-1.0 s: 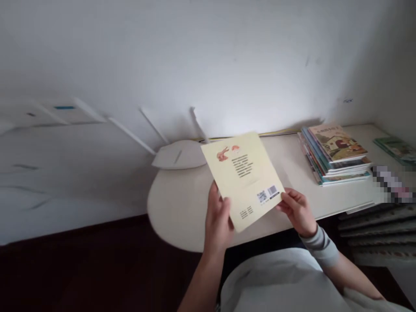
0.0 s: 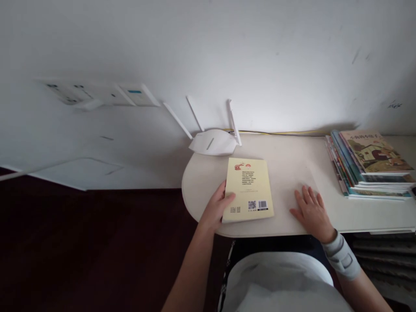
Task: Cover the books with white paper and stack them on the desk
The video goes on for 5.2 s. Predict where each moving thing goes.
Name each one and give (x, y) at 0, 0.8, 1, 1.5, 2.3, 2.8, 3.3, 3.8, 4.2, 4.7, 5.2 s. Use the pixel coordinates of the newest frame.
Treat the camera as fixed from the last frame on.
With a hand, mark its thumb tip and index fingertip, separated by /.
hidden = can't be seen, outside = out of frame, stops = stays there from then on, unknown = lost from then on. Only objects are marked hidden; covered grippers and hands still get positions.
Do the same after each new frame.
yellow picture book: (248, 189) (250, 188) (250, 189) (251, 184) (260, 186) (260, 188) (265, 195) (266, 195) stops
translucent book cover sheet: (276, 185) (276, 185) (276, 185) (276, 185) (276, 185) (276, 187) (278, 194) (277, 194) (276, 197) stops
left hand: (236, 192)/(234, 178) (234, 201)/(227, 186) (234, 200)/(226, 184) (265, 203)/(246, 176) (291, 201)/(296, 193) (294, 202)/(299, 193) (301, 210)/(305, 200) (303, 208)/(306, 199) (302, 210)/(305, 200) (303, 209)/(305, 201) (306, 208)/(308, 204)
right hand: (293, 208)/(296, 192) (264, 218)/(266, 198) (266, 215)/(267, 198) (273, 211)/(272, 194) (306, 196)/(302, 187) (310, 191)/(304, 193) (310, 190)/(306, 184) (307, 192)/(306, 184) (305, 192)/(304, 187) (302, 172)/(301, 174) (302, 172)/(301, 173)

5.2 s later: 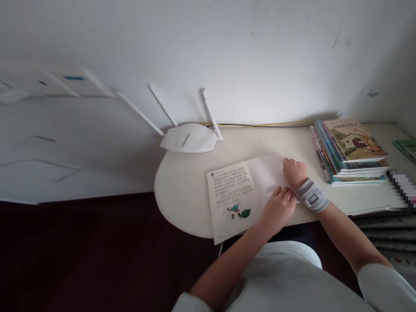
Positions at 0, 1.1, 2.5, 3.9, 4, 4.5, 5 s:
yellow picture book: (252, 194) (258, 186) (264, 186) (269, 186) (268, 185) (270, 183) (273, 182)
translucent book cover sheet: (257, 192) (263, 186) (265, 186) (269, 187) (269, 187) (271, 184) (273, 183)
left hand: (292, 200)/(294, 196) (221, 201)/(205, 185) (218, 203)/(223, 193) (221, 204)/(226, 192) stops
right hand: (288, 165)/(286, 166) (233, 230)/(225, 199) (270, 202)/(269, 183) (273, 190)/(268, 176) (271, 186)/(268, 173) (266, 167)/(265, 158) (269, 167)/(267, 156)

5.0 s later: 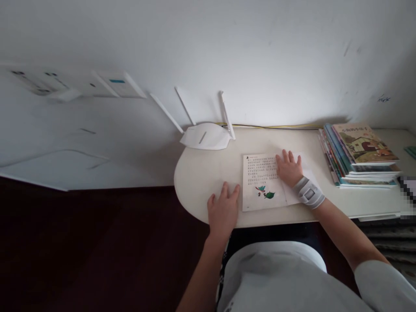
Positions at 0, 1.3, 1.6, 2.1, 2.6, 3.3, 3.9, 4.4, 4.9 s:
yellow picture book: (281, 180) hidden (269, 179) (273, 182) (275, 175) (271, 172) (283, 164) (291, 174) (297, 181)
left hand: (233, 199)/(237, 186) (266, 210)/(263, 194) (266, 212)/(262, 193) (255, 211)/(257, 197) (264, 214)/(265, 200) (271, 215)/(269, 202) (268, 213)/(264, 197) (269, 215)/(263, 197) (250, 208)/(237, 193)

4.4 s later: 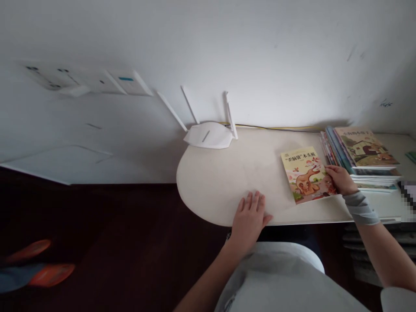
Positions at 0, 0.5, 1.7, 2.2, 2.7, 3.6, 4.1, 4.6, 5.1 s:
yellow picture book: (291, 175) (297, 182) (291, 183) (287, 186) (286, 186) (283, 182) (283, 183) (280, 182) (280, 182)
left hand: (268, 215)/(263, 198) (250, 208)/(238, 193) (274, 203)/(271, 184) (259, 200)/(246, 185) (260, 206)/(258, 186) (256, 210)/(253, 186) (250, 204)/(251, 188) (255, 203)/(254, 188) (272, 214)/(275, 199)

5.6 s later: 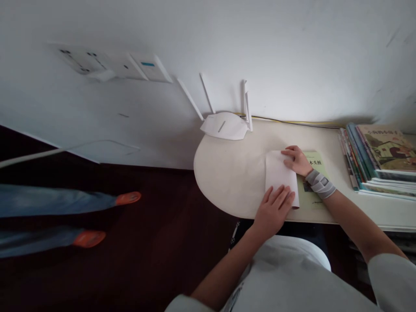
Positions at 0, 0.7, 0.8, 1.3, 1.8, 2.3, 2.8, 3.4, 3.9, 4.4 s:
yellow picture book: (296, 179) (295, 180) (294, 180) (293, 180) (292, 181) (293, 179) (293, 182) (287, 174) (283, 175) (283, 176)
left hand: (287, 206)/(294, 195) (277, 206)/(287, 192) (275, 206)/(284, 192) (285, 204)/(290, 190) (272, 201)/(265, 184) (263, 196)/(253, 179) (250, 174)/(249, 168) (296, 185)/(296, 162) (284, 173)/(283, 159) (260, 161)/(257, 156)
right hand: (285, 161)/(281, 155) (278, 166)/(278, 150) (278, 166)/(278, 151) (278, 166)/(276, 152) (272, 174)/(269, 159) (276, 163)/(275, 152) (277, 210)/(279, 181) (319, 183)/(315, 165) (286, 182)/(287, 163) (301, 168)/(305, 155)

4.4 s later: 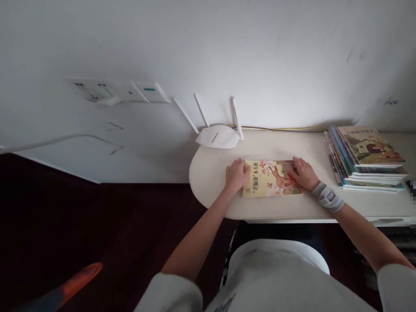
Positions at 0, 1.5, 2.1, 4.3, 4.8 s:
yellow picture book: (273, 179) (274, 179) (276, 181) (370, 143) (370, 142)
left hand: (250, 166)/(248, 161) (268, 169)/(265, 159) (249, 175)/(246, 162) (262, 191)/(262, 185) (263, 193)/(264, 187)
right hand: (289, 170)/(293, 158) (274, 171)/(277, 159) (287, 167)/(290, 171) (396, 143)/(391, 147) unknown

